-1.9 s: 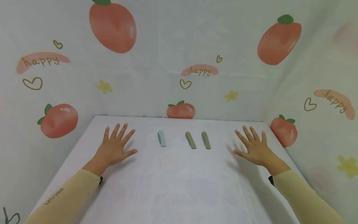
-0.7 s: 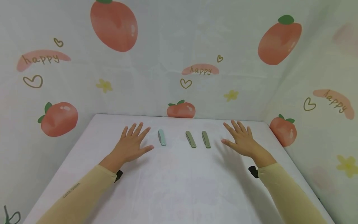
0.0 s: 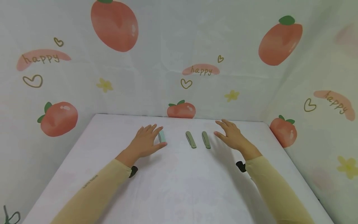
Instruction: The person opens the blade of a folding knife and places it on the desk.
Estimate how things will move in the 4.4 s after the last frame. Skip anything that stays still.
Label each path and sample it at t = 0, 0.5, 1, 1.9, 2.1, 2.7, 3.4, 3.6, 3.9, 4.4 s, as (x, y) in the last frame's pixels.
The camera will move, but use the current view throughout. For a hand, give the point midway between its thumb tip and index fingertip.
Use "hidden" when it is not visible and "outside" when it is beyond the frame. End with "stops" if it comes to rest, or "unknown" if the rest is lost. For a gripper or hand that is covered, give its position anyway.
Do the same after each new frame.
olive green folding knife: (206, 140) (206, 140) (206, 140) (206, 140) (206, 141) (206, 145) (205, 138) (203, 138) (201, 138) (198, 141)
left hand: (162, 136) (167, 137) (172, 137) (180, 139) (182, 139) (188, 139) (197, 139) (198, 140) (199, 141) (196, 143)
right hand: (215, 127) (210, 128) (205, 129) (202, 134) (202, 135) (203, 139) (203, 130) (202, 130) (200, 129) (199, 132)

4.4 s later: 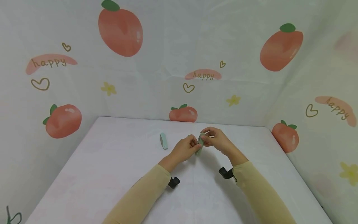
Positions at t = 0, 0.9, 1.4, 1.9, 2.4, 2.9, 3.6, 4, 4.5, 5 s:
left hand: (198, 146) (196, 148) (195, 144) (191, 141) (188, 138) (186, 137) (185, 137) (185, 138) (184, 137) (181, 132)
right hand: (200, 136) (200, 140) (202, 139) (206, 141) (207, 145) (208, 146) (207, 146) (208, 146) (208, 145) (212, 138)

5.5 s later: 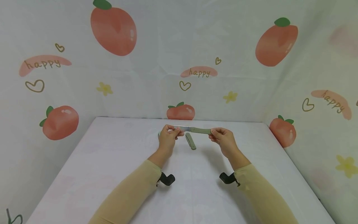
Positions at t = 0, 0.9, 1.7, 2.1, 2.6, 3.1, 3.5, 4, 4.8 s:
olive green folding knife: (195, 130) (195, 140) (198, 144) (199, 144) (206, 149) (210, 154) (211, 158) (211, 158) (209, 159)
left hand: (176, 129) (176, 139) (179, 145) (180, 144) (179, 141) (181, 139) (183, 139) (186, 138) (187, 144)
right hand: (210, 131) (210, 141) (214, 146) (217, 147) (224, 152) (227, 156) (227, 160) (229, 161) (228, 155)

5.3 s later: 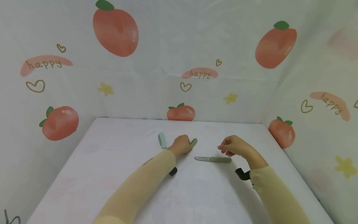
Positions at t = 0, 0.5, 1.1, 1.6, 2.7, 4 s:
left hand: (188, 148) (188, 146) (189, 145) (187, 149) (184, 148) (175, 138)
right hand: (219, 149) (207, 142) (198, 136) (193, 138) (191, 141) (198, 139)

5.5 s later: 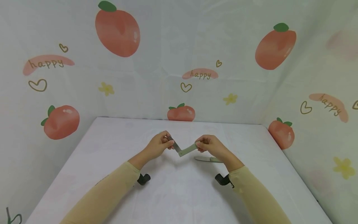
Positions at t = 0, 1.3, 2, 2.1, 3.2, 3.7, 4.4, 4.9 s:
olive green folding knife: (184, 151) (184, 131) (184, 137) (184, 138) (186, 143) (189, 144) (191, 149) (191, 150)
left hand: (171, 142) (167, 130) (168, 135) (168, 136) (168, 142) (165, 140) (160, 134) (157, 135)
right hand: (195, 145) (199, 132) (199, 139) (199, 141) (200, 145) (203, 146) (203, 149) (204, 152)

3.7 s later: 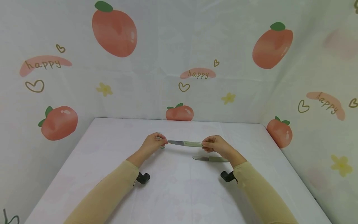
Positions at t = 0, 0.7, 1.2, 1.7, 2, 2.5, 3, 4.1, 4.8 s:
light blue folding knife: (162, 146) (162, 146) (162, 146) (162, 146) (161, 140) (160, 141) (159, 143) (167, 140) (175, 144)
left hand: (164, 140) (158, 134) (156, 135) (156, 137) (157, 139) (157, 141) (157, 143) (166, 139) (173, 144)
right hand: (201, 145) (201, 148) (202, 151) (203, 151) (204, 149) (201, 146) (197, 143) (185, 135) (177, 135)

